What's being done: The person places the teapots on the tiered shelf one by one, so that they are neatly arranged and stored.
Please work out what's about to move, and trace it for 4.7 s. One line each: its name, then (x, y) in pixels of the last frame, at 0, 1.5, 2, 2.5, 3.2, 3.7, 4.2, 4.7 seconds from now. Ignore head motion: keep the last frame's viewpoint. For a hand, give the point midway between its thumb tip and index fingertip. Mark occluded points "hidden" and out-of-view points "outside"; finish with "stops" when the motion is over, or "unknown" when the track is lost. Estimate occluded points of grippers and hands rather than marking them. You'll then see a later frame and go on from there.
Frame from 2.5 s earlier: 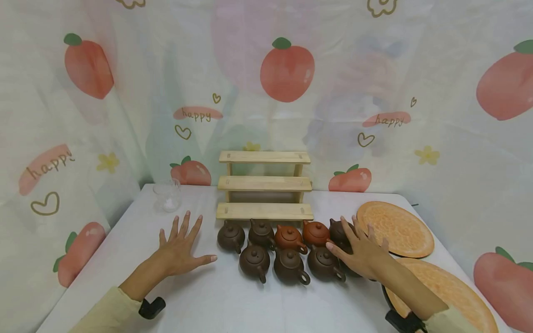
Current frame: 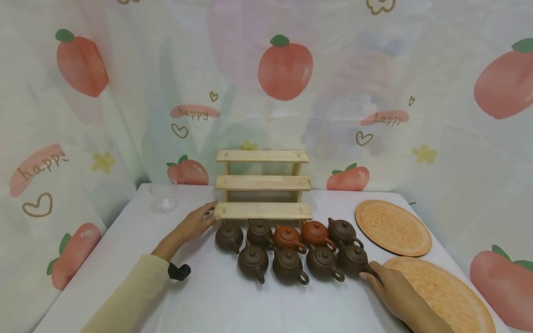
dark brown clay teapot: (352, 260) (328, 202) (311, 166) (297, 150) (292, 148) stops
right hand: (372, 275) (350, 215) (331, 180) (315, 162) (310, 157) (309, 160) (331, 190) (358, 237)

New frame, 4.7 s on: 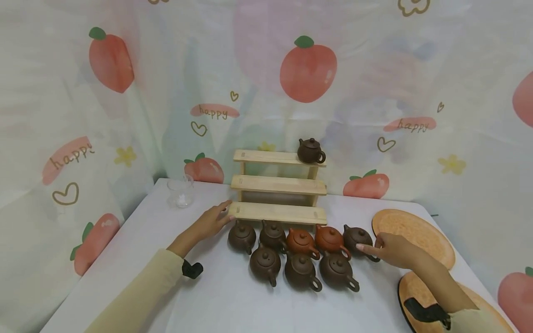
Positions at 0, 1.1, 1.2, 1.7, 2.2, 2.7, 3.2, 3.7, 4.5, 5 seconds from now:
dark brown clay teapot: (357, 241) (357, 241) (357, 241) (357, 238) (356, 228) (349, 217) (330, 203) (307, 183) (285, 152) (280, 149)
right hand: (376, 247) (376, 255) (376, 255) (378, 253) (377, 245) (369, 234) (350, 220) (328, 198) (304, 164) (297, 155)

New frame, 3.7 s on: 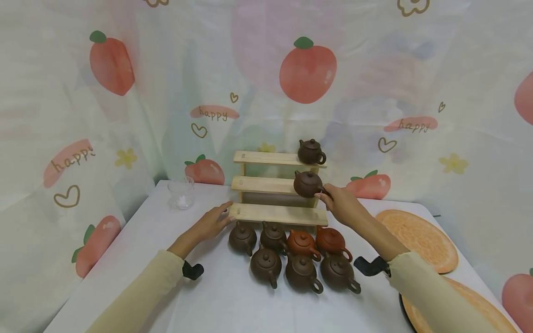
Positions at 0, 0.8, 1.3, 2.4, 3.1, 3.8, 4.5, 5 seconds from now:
dark brown clay teapot: (307, 184) (285, 153) (280, 150) stops
right hand: (329, 199) (305, 165) (298, 156) (308, 183) (348, 240) (352, 256) (353, 256) (356, 251)

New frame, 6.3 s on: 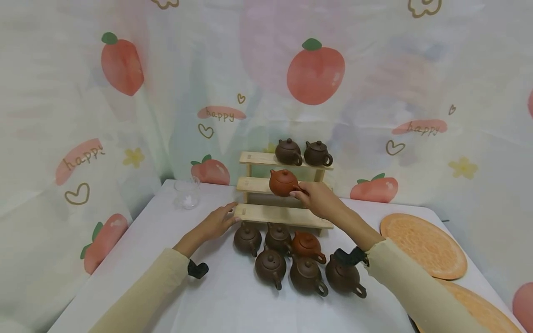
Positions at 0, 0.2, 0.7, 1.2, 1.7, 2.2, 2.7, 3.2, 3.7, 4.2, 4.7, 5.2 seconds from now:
red clay teapot: (283, 183) (274, 172) (263, 154) (260, 151) stops
dark brown clay teapot: (342, 275) (342, 275) (342, 275) (342, 275) (342, 275) (342, 275) (342, 275) (342, 275) (342, 274) (348, 269) (348, 260) (344, 237)
right hand: (306, 198) (295, 186) (281, 168) (276, 161) (275, 163) (290, 183) (329, 229) (364, 285) (361, 290) (369, 286) (369, 275) (363, 254)

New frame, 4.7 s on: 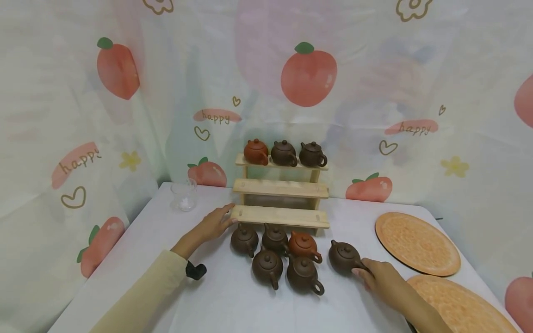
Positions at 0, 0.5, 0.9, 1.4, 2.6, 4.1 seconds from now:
dark brown clay teapot: (344, 258) (339, 235) (332, 209) (319, 188) (314, 184) (315, 183)
right hand: (365, 273) (358, 253) (351, 226) (337, 203) (331, 197) (324, 260)

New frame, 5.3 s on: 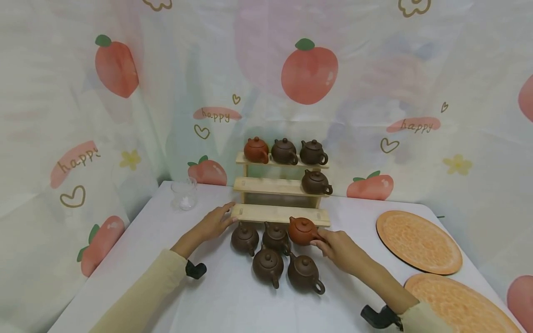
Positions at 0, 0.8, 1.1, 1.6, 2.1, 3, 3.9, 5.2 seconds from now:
red clay teapot: (301, 230) (288, 192) (285, 183) stops
dark brown clay teapot: (303, 273) (303, 273) (303, 273) (303, 273) (303, 273) (303, 273) (303, 272) (303, 245)
right hand: (324, 245) (308, 205) (303, 196) (301, 192) (302, 193) (327, 279) (325, 288) (325, 261)

